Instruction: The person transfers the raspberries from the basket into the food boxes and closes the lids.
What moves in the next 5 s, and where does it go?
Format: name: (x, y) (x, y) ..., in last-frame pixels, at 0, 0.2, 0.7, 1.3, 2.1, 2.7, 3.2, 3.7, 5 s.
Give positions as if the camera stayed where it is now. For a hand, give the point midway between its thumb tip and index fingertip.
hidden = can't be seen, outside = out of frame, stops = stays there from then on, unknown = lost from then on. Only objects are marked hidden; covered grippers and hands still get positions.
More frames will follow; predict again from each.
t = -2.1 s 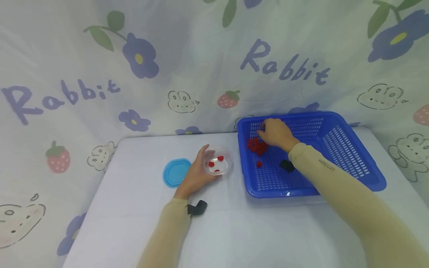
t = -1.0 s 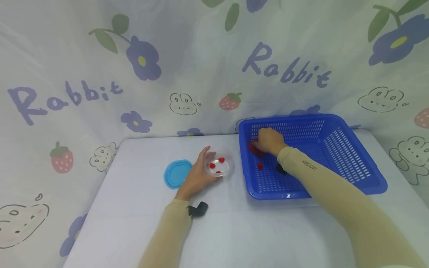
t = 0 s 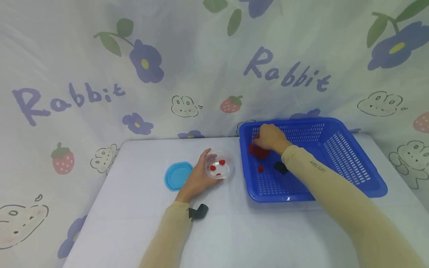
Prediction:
red raspberry: (256, 138) (257, 135) (255, 134) (252, 133) (234, 136) (221, 142) (220, 148) hidden (213, 173)
right hand: (250, 144) (249, 141) (249, 137) (244, 137) (225, 140) (213, 146) (212, 152) (213, 153) (238, 139)

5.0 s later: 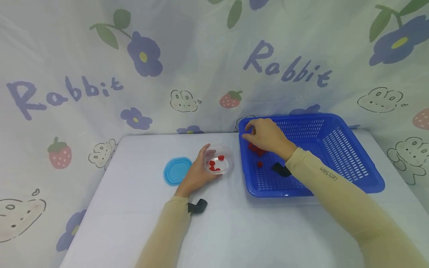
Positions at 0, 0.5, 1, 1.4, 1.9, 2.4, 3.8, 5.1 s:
red raspberry: hidden hidden hidden hidden (268, 145) (269, 144) (267, 138) (256, 132)
right hand: (237, 135) (249, 133) (255, 137) (259, 141) (260, 145) (262, 145) (260, 141) (248, 134)

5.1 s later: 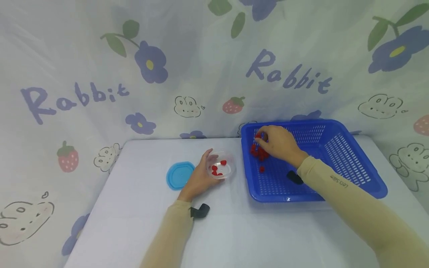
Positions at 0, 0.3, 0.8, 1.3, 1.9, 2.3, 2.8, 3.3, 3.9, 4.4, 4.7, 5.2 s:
red raspberry: (258, 136) (252, 137) (242, 141) (232, 149) (227, 155) (227, 172) stops
right hand: (250, 139) (244, 141) (234, 143) (223, 152) (219, 158) (219, 157) (224, 154) (233, 149) (243, 146) (247, 143) (250, 143) (254, 148)

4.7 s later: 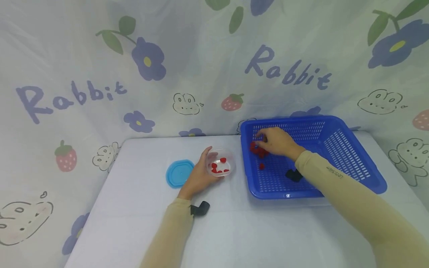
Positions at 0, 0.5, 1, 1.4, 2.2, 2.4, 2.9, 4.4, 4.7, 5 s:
red raspberry: hidden hidden hidden hidden (260, 147) (259, 148) (259, 148) (256, 137) (254, 136) (252, 137)
right hand: (249, 141) (253, 145) (255, 149) (255, 150) (254, 150) (253, 151) (252, 150) (248, 139) (246, 138) (244, 139)

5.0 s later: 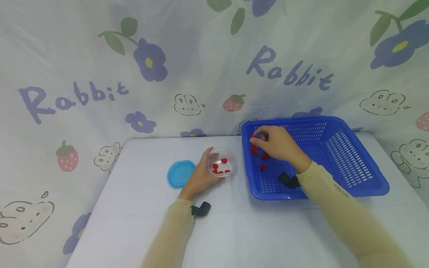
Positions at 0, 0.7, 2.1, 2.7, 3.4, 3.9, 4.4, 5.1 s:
red raspberry: (253, 138) (240, 142) (212, 162) (215, 162) (224, 164) (230, 165) stops
right hand: (245, 140) (232, 146) (204, 163) (209, 162) (204, 162) (214, 156) (232, 145) (260, 129)

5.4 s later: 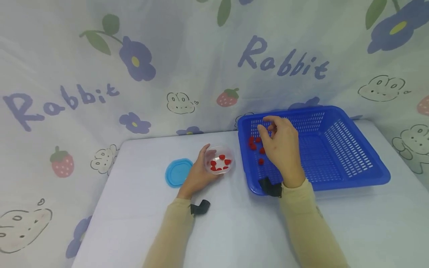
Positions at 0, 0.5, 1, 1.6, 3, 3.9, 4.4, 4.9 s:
red raspberry: (251, 139) (251, 139) (251, 139) (251, 139) hidden (254, 135) (254, 132) (253, 129)
right hand: (255, 122) (255, 119) (246, 127) (243, 133) (247, 138) (249, 137) (248, 134) (246, 130)

